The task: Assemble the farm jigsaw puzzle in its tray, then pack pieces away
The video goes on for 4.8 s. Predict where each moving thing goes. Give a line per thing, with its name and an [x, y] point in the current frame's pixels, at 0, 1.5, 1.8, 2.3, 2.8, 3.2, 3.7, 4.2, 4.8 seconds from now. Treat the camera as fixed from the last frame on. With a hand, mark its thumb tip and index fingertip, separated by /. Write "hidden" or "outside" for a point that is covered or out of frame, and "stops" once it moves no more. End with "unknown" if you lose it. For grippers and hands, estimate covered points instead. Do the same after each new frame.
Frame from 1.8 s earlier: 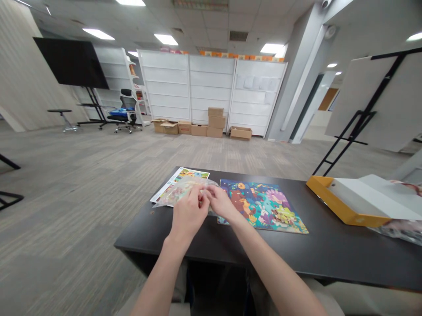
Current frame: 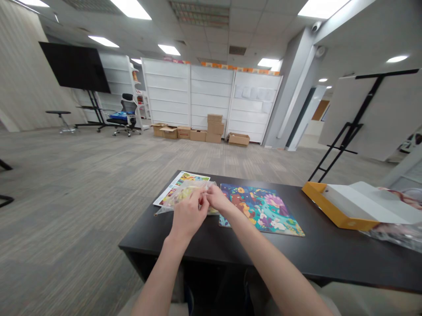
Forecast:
clear plastic bag of puzzle pieces: [179, 197] [239, 182] [304, 193] [383, 190] [420, 199] outside [379, 241] [365, 241] [365, 241]
left hand: [203, 198]/[205, 191] [211, 197]/[210, 190] [228, 215]/[229, 209] [245, 221]/[244, 218] [245, 218]/[245, 217] [251, 214]/[248, 216] [247, 215]/[246, 216] stops
right hand: [201, 195]/[199, 193] [245, 158]/[244, 165] [291, 166]/[297, 172] [384, 163]/[381, 166] outside [396, 188]/[408, 197] [382, 219]/[390, 228] unknown

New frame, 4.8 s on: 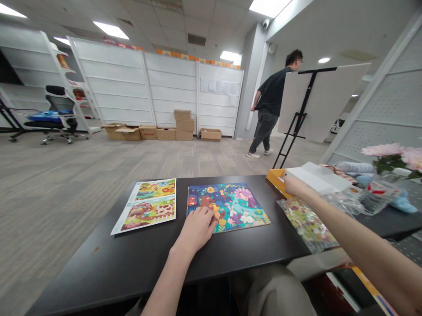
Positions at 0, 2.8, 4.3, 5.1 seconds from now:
clear plastic bag of puzzle pieces: [309, 223] [322, 198] stops
yellow box with white lid: hidden [205, 185] [215, 194] [216, 205]
single loose puzzle piece: hidden [227, 200] [239, 183] [222, 188]
left hand: [215, 220]/[215, 221] [192, 204]/[181, 189] [200, 201]/[192, 189] [201, 201]/[196, 193]

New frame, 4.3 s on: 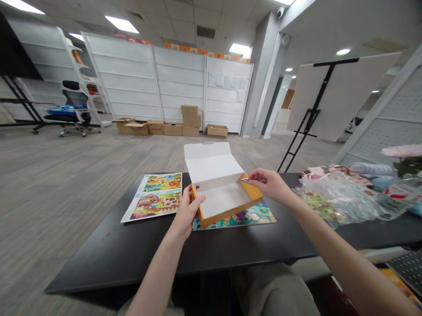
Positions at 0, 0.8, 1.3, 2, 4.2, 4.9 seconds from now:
yellow box with white lid: [220, 189] [221, 200] [222, 200] [222, 200] [146, 202] [146, 202]
single loose puzzle piece: [245, 179] [228, 183] [210, 194] [163, 185] hidden hidden
left hand: [205, 195]/[198, 183] [206, 196]/[201, 188] [196, 200]/[189, 190] [162, 188]/[163, 188] [123, 212]/[108, 227] [215, 224]/[216, 213]
right hand: [248, 181]/[249, 182] [232, 184]/[232, 183] [215, 196]/[215, 196] [243, 185]/[245, 185] [216, 225]/[215, 215] [217, 221]/[214, 215]

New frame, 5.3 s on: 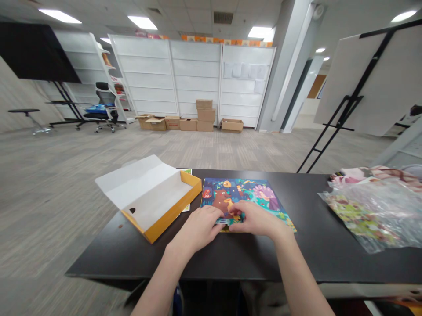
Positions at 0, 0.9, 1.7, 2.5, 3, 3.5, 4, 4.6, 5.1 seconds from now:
left hand: [222, 224]/[224, 221] [222, 233]/[224, 221] [227, 236]/[231, 221] [226, 231]/[230, 225] [226, 230]/[230, 225] [225, 225]/[231, 217] [235, 224]/[237, 206] [209, 231]/[212, 214] [210, 219]/[217, 217]
right hand: [231, 228]/[230, 217] [233, 231]/[229, 214] [241, 230]/[235, 216] [240, 233]/[233, 215] [240, 231]/[229, 216] [240, 229]/[232, 210] [238, 226]/[229, 211] [234, 221]/[232, 214] [234, 221]/[232, 213]

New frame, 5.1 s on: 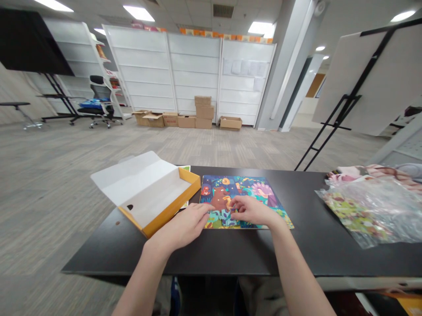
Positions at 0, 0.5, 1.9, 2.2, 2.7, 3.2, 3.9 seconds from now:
bunch of blue-teal puzzle pieces: [220, 218] [221, 217] [226, 199] [224, 194] [221, 196] [221, 198] [230, 210]
left hand: [209, 216]/[216, 214] [210, 217]/[216, 221] [234, 201]/[229, 198] [228, 195]/[225, 193] [227, 198]/[225, 192] [231, 200]/[227, 194] [231, 199]/[232, 197]
right hand: [233, 218]/[231, 210] [232, 217]/[231, 210] [236, 210]/[237, 202] [241, 230]/[241, 215] [243, 221]/[245, 219] [244, 227]/[246, 217] [243, 205]/[245, 200]

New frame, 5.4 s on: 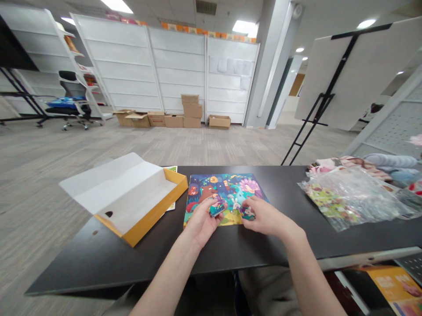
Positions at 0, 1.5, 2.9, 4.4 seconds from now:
bunch of blue-teal puzzle pieces: [218, 207] [228, 212] [220, 207] [223, 208]
left hand: [219, 199]/[217, 194] [229, 202]/[230, 200] [222, 201]/[218, 198] [223, 205]/[217, 202]
right hand: [246, 220]/[243, 211] [228, 217]/[224, 197] [258, 215]/[251, 207] [263, 215]/[270, 205]

